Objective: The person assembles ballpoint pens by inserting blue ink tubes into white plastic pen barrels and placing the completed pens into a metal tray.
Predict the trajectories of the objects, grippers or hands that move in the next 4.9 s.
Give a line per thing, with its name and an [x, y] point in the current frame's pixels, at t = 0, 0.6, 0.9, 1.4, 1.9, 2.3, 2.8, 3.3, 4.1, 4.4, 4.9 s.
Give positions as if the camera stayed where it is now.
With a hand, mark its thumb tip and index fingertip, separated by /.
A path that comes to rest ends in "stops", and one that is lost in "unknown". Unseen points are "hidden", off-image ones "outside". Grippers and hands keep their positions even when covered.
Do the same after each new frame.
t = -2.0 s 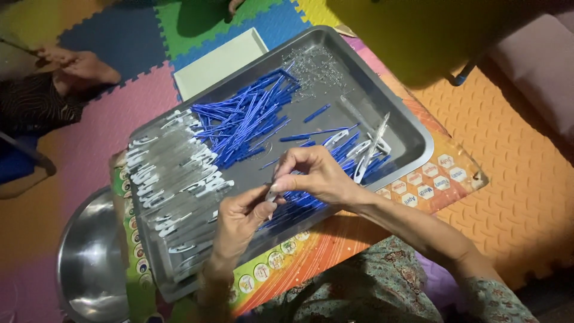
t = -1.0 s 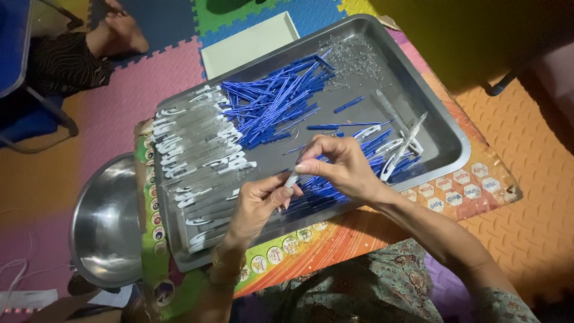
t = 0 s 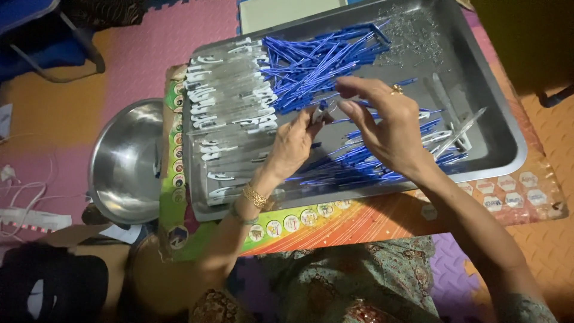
white and clear pen with blue button: [317, 117] [323, 123] [314, 135] [107, 168] [220, 136] [293, 109] [183, 102] [172, 133] [158, 171] stops
thin blue ink tube: hidden hidden hidden [328, 121] [328, 121] [328, 121] [328, 121] [328, 121] [377, 130] [404, 108] [451, 105]
left hand: [325, 125]/[328, 113] [322, 136]/[332, 128] [305, 146]/[319, 130] [116, 165]/[117, 165] [207, 140]/[233, 136] [291, 113]/[297, 98] [189, 112]/[191, 94] [149, 134]/[105, 122] [343, 133]/[340, 130] [358, 121]/[356, 114] [366, 114]/[367, 116]
right hand: [344, 101]/[337, 82] [334, 123]/[335, 109] [338, 124]/[337, 109] [376, 106]/[373, 107] [353, 117]/[350, 116] [370, 109]/[367, 107] [353, 124]/[352, 114] [371, 117]/[363, 113] [385, 131]/[388, 125] [397, 111]/[401, 101] [450, 101]/[459, 90]

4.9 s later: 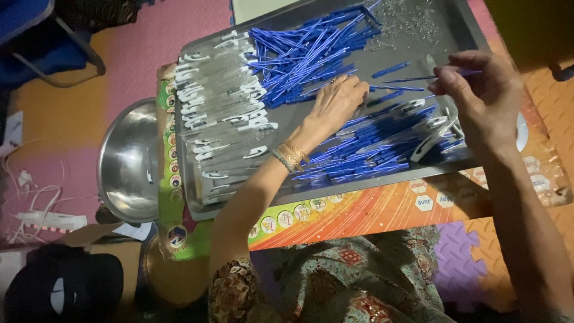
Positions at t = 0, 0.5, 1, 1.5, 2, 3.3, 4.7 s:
clear pen barrel with white clip: hidden hidden hidden hidden hidden [366, 105] [317, 103]
thin blue ink tube: [429, 77] [429, 85] [405, 86] [378, 85] [471, 80] [462, 62] hidden
short blue pen plunger: [390, 69] [390, 69] [390, 69] [390, 69] [390, 69] [390, 69] [370, 78]
small metal spring: hidden [370, 102] [370, 104] [352, 106] [429, 88] [410, 88] hidden
left hand: [359, 95]/[360, 96] [358, 112]/[369, 99] [362, 109]/[368, 92] [349, 113]/[350, 97] [376, 119]/[379, 102] [352, 116]/[354, 104] [318, 125]/[316, 88]
right hand: [439, 74]/[450, 61] [441, 74]/[443, 70] [424, 75]/[413, 76] [393, 79]/[374, 89] [488, 70]/[468, 76] [474, 60]/[451, 65] [364, 104]/[363, 52]

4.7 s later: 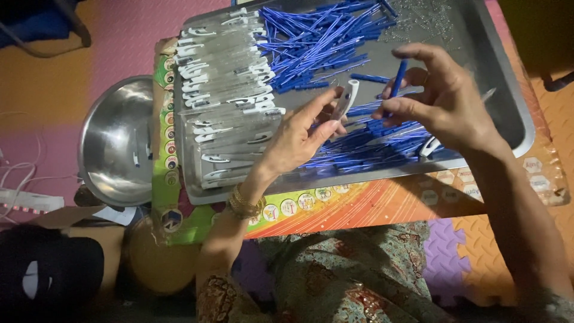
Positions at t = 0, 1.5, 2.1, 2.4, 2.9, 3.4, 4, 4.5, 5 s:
clear pen barrel with white clip: [343, 105] [349, 120] [331, 116] [314, 121] [78, 143] [128, 148] hidden hidden hidden
thin blue ink tube: [408, 84] [408, 84] [408, 84] [408, 84] [408, 84] [419, 78] [433, 71] [448, 71] [422, 82]
short blue pen plunger: [397, 83] [399, 95] [363, 100] [337, 106] [71, 123] hidden hidden hidden hidden
left hand: [335, 126]/[337, 88] [337, 134]/[347, 111] [321, 134]/[330, 110] [307, 139]/[321, 123] [84, 148]/[90, 144] [212, 94]/[207, 75] [340, 66]/[347, 69] [363, 93]/[371, 81] [370, 103]/[379, 88]
right hand: [390, 110]/[394, 55] [391, 95]/[401, 88] [377, 103]/[372, 89] [356, 112]/[345, 85] [423, 70]/[419, 63] [406, 79]/[402, 75] [441, 70]/[419, 65] [421, 77]/[417, 72] [391, 92]/[387, 85]

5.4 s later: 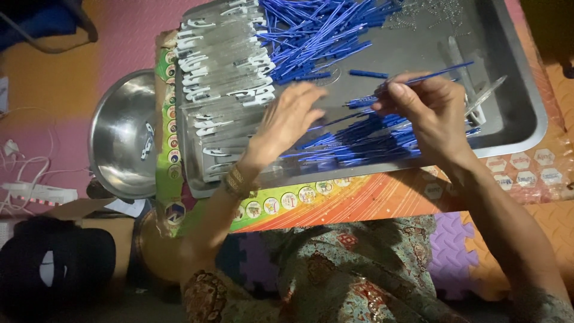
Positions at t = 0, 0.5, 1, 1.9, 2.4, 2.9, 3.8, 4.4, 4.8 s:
clear pen barrel with white clip: [249, 148] [249, 148] [255, 138] [298, 97] [291, 97] [315, 114] [318, 124] [317, 127] [309, 125]
thin blue ink tube: [414, 81] [422, 76] [398, 88] hidden hidden hidden hidden hidden hidden
short blue pen plunger: [302, 123] [302, 123] [302, 123] [302, 123] [329, 108] [363, 89] [361, 103] [357, 108] [370, 96]
small metal spring: [355, 101] [378, 88] hidden hidden hidden hidden hidden hidden hidden
left hand: [323, 114]/[326, 91] [261, 135]/[259, 119] [272, 144]/[269, 135] [307, 111]/[304, 93] [301, 107]/[295, 87] [324, 126]/[326, 103] [328, 136]/[329, 109] [325, 139]/[326, 112] [314, 137]/[318, 111]
right hand: [390, 88]/[382, 89] [401, 81]/[393, 83] [382, 95]/[375, 95] [344, 92]/[324, 97] [324, 118]/[318, 112] [373, 77]/[367, 62] [359, 101]/[363, 90] [353, 108]/[359, 99] [381, 85]/[385, 85]

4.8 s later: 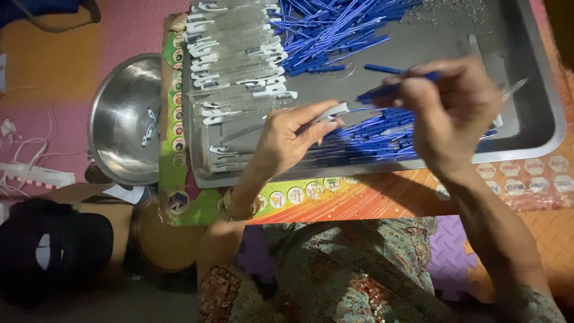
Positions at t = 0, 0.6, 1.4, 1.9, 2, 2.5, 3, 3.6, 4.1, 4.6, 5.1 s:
clear pen barrel with white clip: [326, 116] [320, 125] [319, 126] [318, 127] [319, 127] [320, 125] [325, 120] [82, 108] hidden hidden hidden
thin blue ink tube: hidden hidden hidden hidden hidden hidden hidden [362, 110] [400, 90] [446, 67] [496, 51]
short blue pen plunger: [398, 87] [372, 95] [363, 103] [363, 105] [363, 105] [363, 105] [197, 96] [74, 88] hidden hidden hidden
left hand: [330, 128]/[336, 101] [330, 135]/[341, 102] [327, 137]/[338, 107] [330, 134]/[333, 112] [330, 134]/[335, 115] [329, 134]/[335, 114] [331, 130]/[337, 110] [93, 111]/[83, 99] [249, 77]/[244, 46] [399, 37]/[409, 24] [397, 47]/[395, 45]
right hand: [409, 76]/[413, 76] [383, 85]/[384, 86] [366, 103]/[362, 86] [356, 108]/[368, 90] [360, 107]/[372, 91] [365, 104]/[371, 91] [342, 122]/[342, 102] [374, 112]/[372, 102] [359, 118]/[353, 110] [437, 73]/[444, 67] [494, 46]/[506, 45]

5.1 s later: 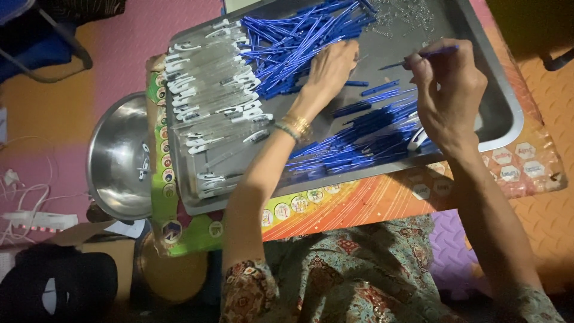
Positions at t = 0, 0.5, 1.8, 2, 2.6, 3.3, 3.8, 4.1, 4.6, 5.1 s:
clear pen barrel with white clip: [239, 149] [239, 149] [239, 149] [249, 144] [285, 127] [310, 124] [302, 105] [300, 103] [273, 105] [300, 111]
thin blue ink tube: [420, 57] [407, 66] [387, 80] [391, 80] [364, 99] [361, 97] hidden hidden hidden hidden
small metal spring: hidden [350, 75] [347, 96] [343, 100] [319, 119] hidden hidden hidden hidden hidden
left hand: [354, 60]/[351, 58] [346, 81]/[350, 67] [350, 107]/[345, 78] [286, 118]/[284, 103] [281, 134]/[288, 121] [302, 131]/[311, 116] [301, 120]/[300, 97] [301, 117]/[300, 97] [276, 113]/[273, 93] [294, 125]/[296, 104]
right hand: [416, 54]/[427, 51] [409, 64]/[407, 47] [367, 88]/[370, 81] [368, 89]/[373, 82] [335, 113]/[340, 103] [334, 115]/[335, 103] [382, 43]/[381, 33] [410, 38]/[410, 36] [334, 82]/[333, 86] [337, 101]/[338, 95]

